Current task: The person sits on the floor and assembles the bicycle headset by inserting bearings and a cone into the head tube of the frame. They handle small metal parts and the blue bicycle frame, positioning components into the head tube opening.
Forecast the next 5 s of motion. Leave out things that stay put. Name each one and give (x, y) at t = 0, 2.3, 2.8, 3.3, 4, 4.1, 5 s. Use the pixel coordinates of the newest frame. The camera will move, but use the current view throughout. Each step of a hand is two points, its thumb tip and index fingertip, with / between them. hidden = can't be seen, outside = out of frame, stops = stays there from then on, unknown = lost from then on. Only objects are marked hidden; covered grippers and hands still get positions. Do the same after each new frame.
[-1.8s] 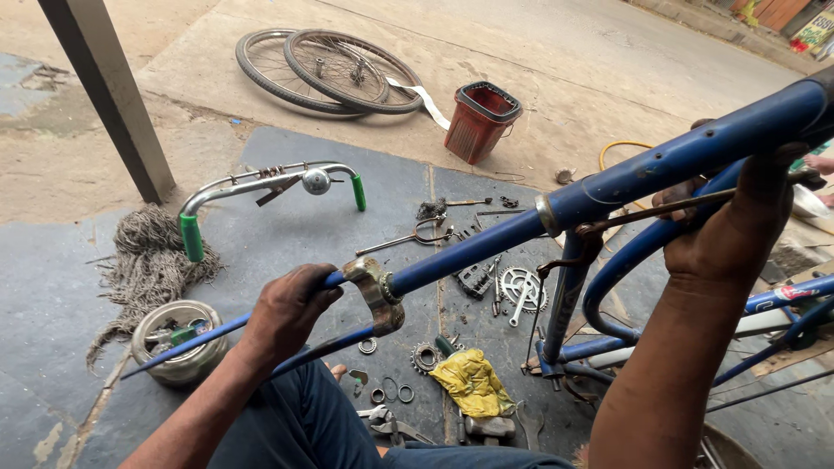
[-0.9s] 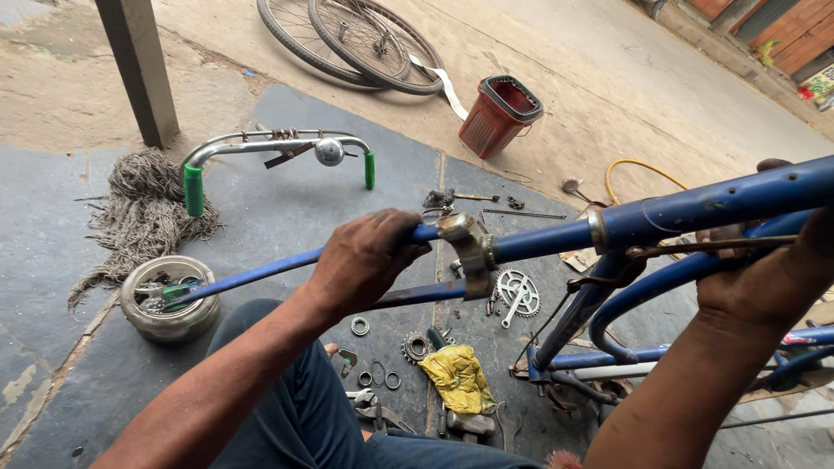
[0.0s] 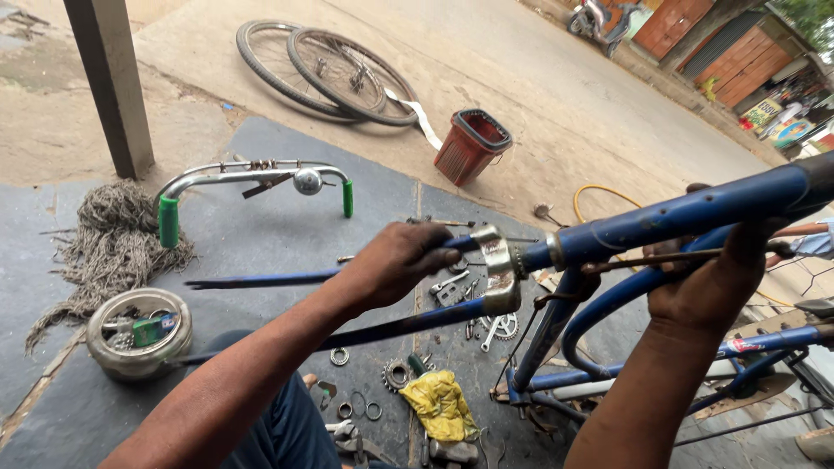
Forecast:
blue bicycle frame: (597, 310) hidden (453, 278) (487, 303) (495, 304) (503, 300) (478, 268)
blue bicycle fork: (469, 274) (391, 251) (384, 255) (333, 259) (306, 250) (314, 244) (350, 225)
left hand: (458, 256)/(446, 257) (391, 236)/(392, 231) (389, 243)/(396, 224) (430, 202)/(430, 147) (441, 163)/(433, 174) (440, 162)/(434, 173) (426, 186)/(421, 187)

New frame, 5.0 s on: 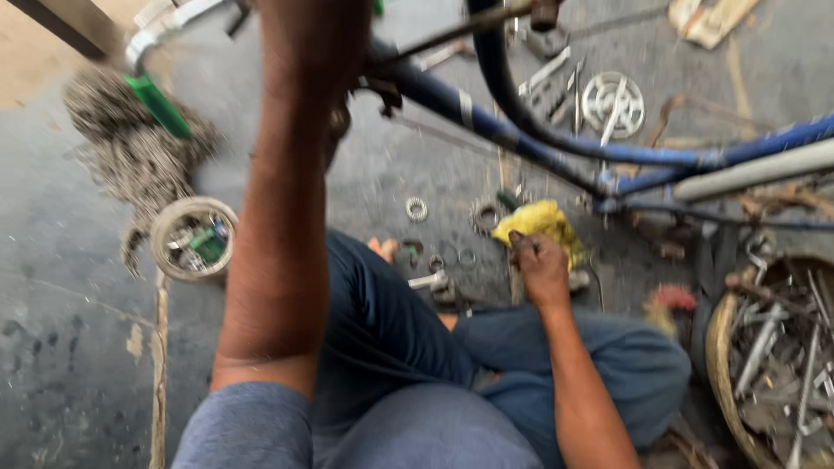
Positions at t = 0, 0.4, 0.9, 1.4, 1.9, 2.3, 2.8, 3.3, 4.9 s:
blue bicycle frame: (554, 138) (545, 167) (549, 171) (568, 157) (549, 165) (562, 193) (544, 197) (547, 197) (529, 137)
blue bicycle fork: (335, 130) (352, 154) (372, 155) (361, 149) (269, 173) (276, 184) (275, 187) (276, 188) (277, 140)
thin metal headset ring: (467, 257) (467, 257) (467, 257) (481, 227) (514, 157) outside outside outside hidden
crumpled yellow plastic bag: (540, 227) (544, 254) stops
left hand: (431, 15)/(429, 11) (456, 148)/(451, 119) (451, 166)/(446, 128) (444, 3)/outside outside (450, 11)/(420, 2) (442, 23)/(419, 8) (448, 18)/(422, 7) outside
right hand: (512, 238)/(513, 250) (514, 268)/(525, 252) (493, 291)/(493, 271) (483, 288)/(476, 262) (503, 248)/(511, 229) outside outside outside (424, 235)/(417, 214)

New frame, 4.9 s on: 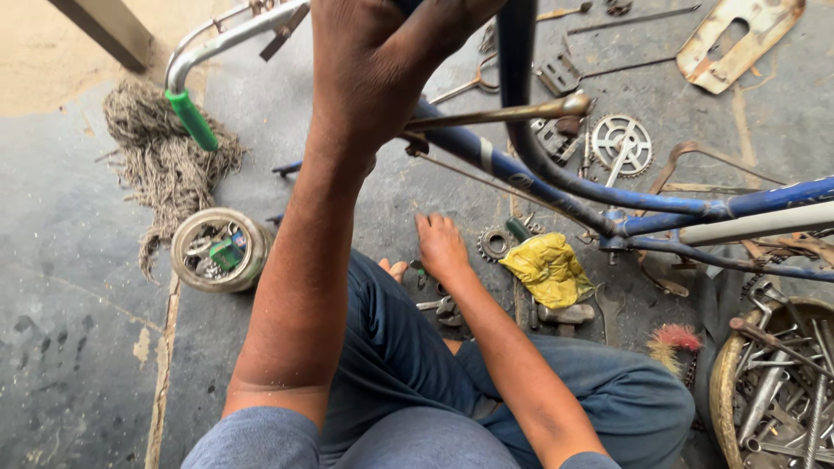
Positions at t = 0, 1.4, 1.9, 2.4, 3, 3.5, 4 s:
blue bicycle frame: (571, 184) (619, 189) (602, 194) (589, 210) (583, 211) (583, 216) (587, 218)
blue bicycle fork: (293, 168) (379, 162) (290, 153) (299, 160) (301, 163) stops
round ridged silver bearing cone: hidden (580, 253) outside outside outside outside outside
left hand: outside outside outside outside outside stops
right hand: (426, 238)/(419, 217) (612, 266)/(583, 225) outside unknown

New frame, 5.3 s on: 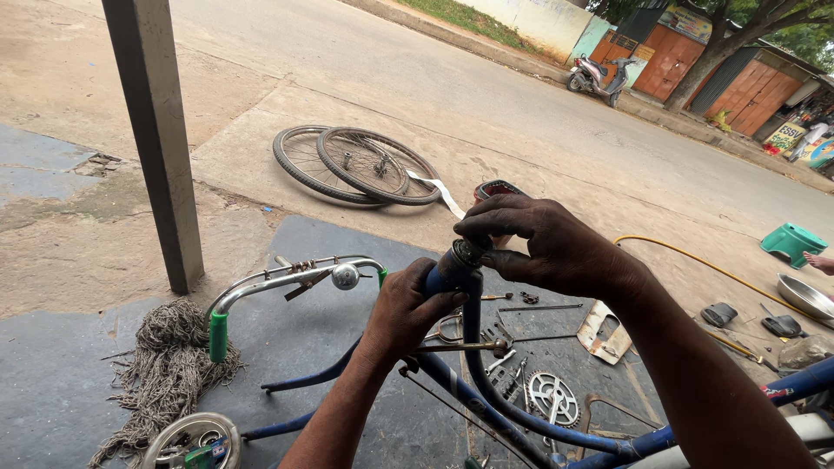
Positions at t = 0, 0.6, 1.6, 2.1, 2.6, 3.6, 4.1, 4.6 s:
round ridged silver bearing cone: (473, 242) (473, 242) (468, 243) (468, 244) (516, 226) (469, 456) outside outside
right hand: (479, 264)/(459, 229) (478, 261)/(458, 226) (480, 257)/(458, 224) (483, 261)/(456, 231) (536, 241)/(521, 204) outside/(467, 460) outside outside

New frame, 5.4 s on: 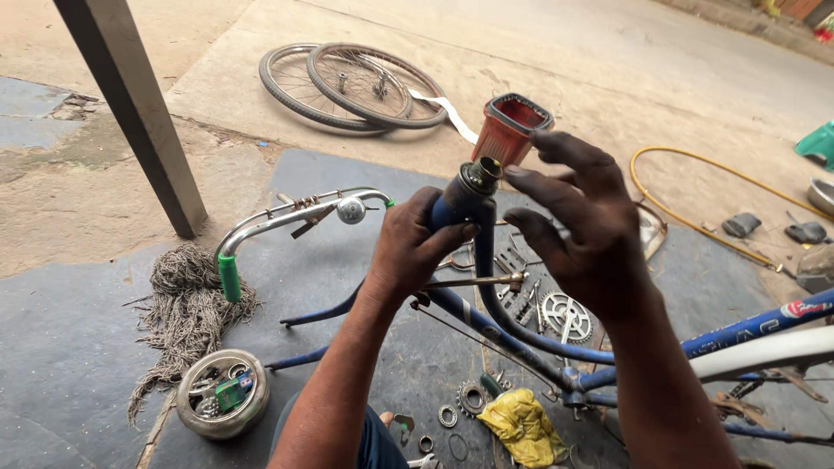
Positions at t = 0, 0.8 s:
right hand: (510, 218)/(515, 176) (465, 193)/(468, 170)

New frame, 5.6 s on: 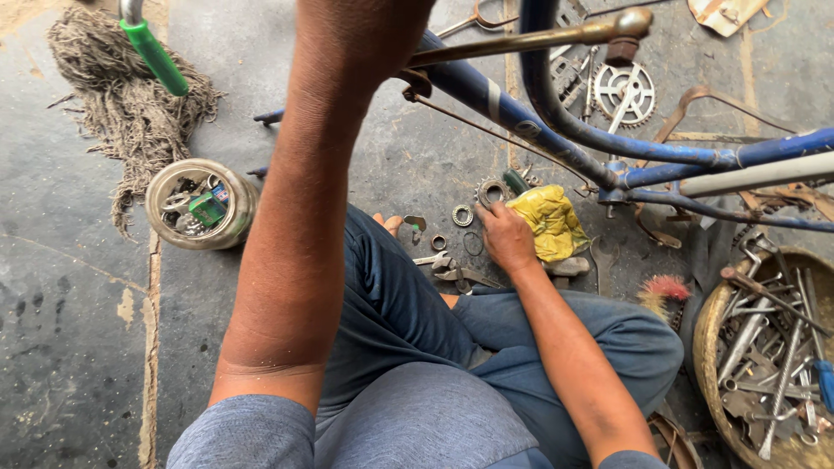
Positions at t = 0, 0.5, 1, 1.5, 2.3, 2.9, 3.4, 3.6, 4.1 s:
blue bicycle frame: hidden hidden (621, 135) (625, 216) (582, 213) (608, 217) stops
blue bicycle fork: hidden hidden (233, 97) (273, 142) (279, 115) (287, 114) stops
right hand: (487, 223)/(474, 205) (477, 228)/(469, 205) (486, 185)/(489, 167) unknown

